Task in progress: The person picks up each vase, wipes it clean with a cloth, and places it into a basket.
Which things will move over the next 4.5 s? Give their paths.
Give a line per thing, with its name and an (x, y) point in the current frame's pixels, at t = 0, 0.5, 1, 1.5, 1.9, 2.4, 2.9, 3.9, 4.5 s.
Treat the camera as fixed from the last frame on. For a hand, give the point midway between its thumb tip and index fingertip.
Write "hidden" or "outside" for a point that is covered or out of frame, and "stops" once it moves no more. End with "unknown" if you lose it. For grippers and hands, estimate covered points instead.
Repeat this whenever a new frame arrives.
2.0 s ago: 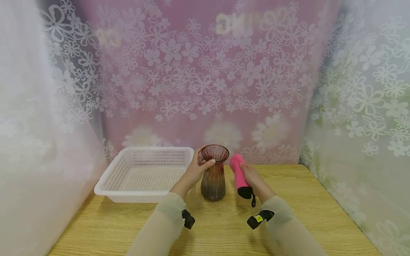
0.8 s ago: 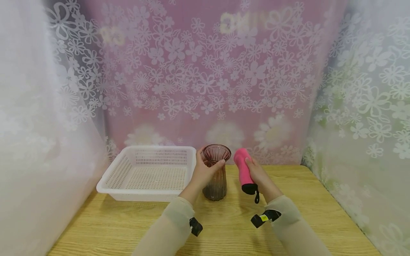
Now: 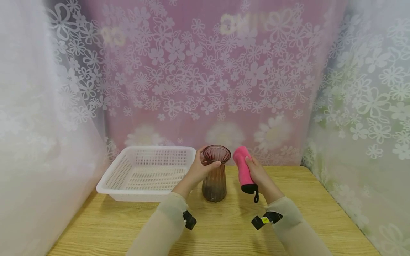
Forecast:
pink cloth with black trim: (245, 170) (243, 167) (241, 167) (239, 165) (237, 165) (234, 164) (230, 162) (229, 165) (226, 167)
right hand: (251, 155) (250, 152) (248, 151) (244, 151) (246, 149) (244, 149) (242, 147) (242, 151) (237, 155)

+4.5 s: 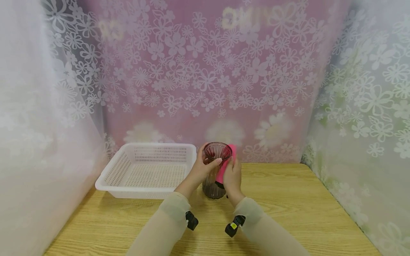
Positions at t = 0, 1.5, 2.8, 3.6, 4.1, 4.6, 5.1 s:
pink cloth with black trim: (227, 165) (227, 177) (229, 186) (234, 182) (240, 172) (241, 165) (240, 160)
right hand: (237, 153) (233, 160) (233, 170) (238, 166) (246, 157) (248, 149) (250, 144)

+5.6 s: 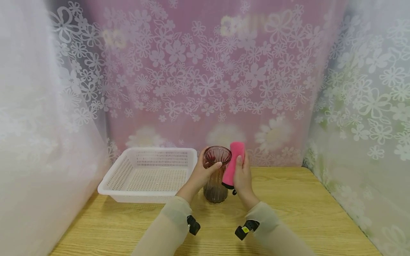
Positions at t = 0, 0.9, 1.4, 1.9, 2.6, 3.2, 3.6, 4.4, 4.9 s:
pink cloth with black trim: (234, 165) (230, 165) (228, 168) (227, 172) (227, 177) (227, 183) (229, 188) (232, 191) (235, 189)
right hand: (246, 150) (243, 152) (241, 156) (235, 159) (235, 163) (236, 168) (235, 172) (235, 177) (238, 175)

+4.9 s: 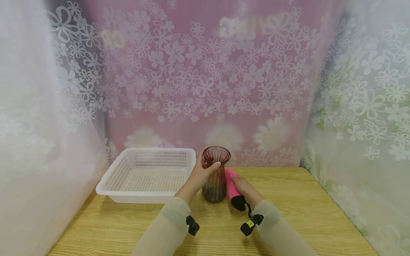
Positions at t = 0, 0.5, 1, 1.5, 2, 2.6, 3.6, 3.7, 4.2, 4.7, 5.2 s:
pink cloth with black trim: (233, 189) (237, 182) (240, 175) (241, 169) (237, 165) (233, 165) (228, 165) (228, 165) (226, 168) (225, 172) (225, 174)
right hand: (237, 175) (241, 168) (244, 161) (245, 153) (243, 151) (242, 151) (242, 152) (242, 152) (241, 156) (237, 158) (234, 159)

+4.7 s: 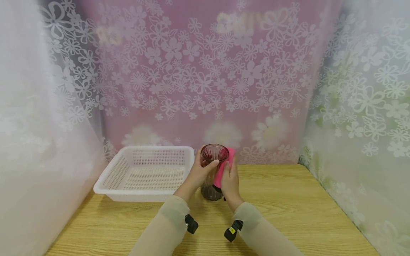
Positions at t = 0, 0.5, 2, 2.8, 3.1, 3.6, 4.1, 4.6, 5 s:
pink cloth with black trim: (224, 169) (224, 172) (225, 180) (226, 186) (226, 187) (228, 188) (230, 187) (233, 184) (235, 180)
right hand: (235, 156) (233, 157) (232, 164) (231, 170) (231, 171) (232, 173) (232, 173) (237, 169) (241, 165)

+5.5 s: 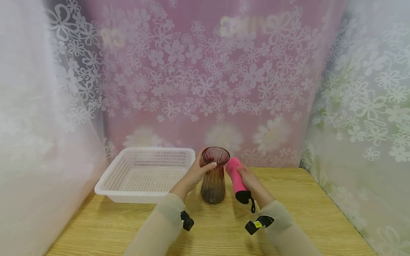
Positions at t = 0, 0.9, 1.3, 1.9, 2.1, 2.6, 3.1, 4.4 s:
pink cloth with black trim: (238, 180) (239, 177) (240, 176) (240, 175) (241, 175) (240, 174) (240, 172) (229, 168)
right hand: (243, 164) (245, 161) (246, 160) (247, 159) (247, 158) (247, 158) (248, 155) (241, 152)

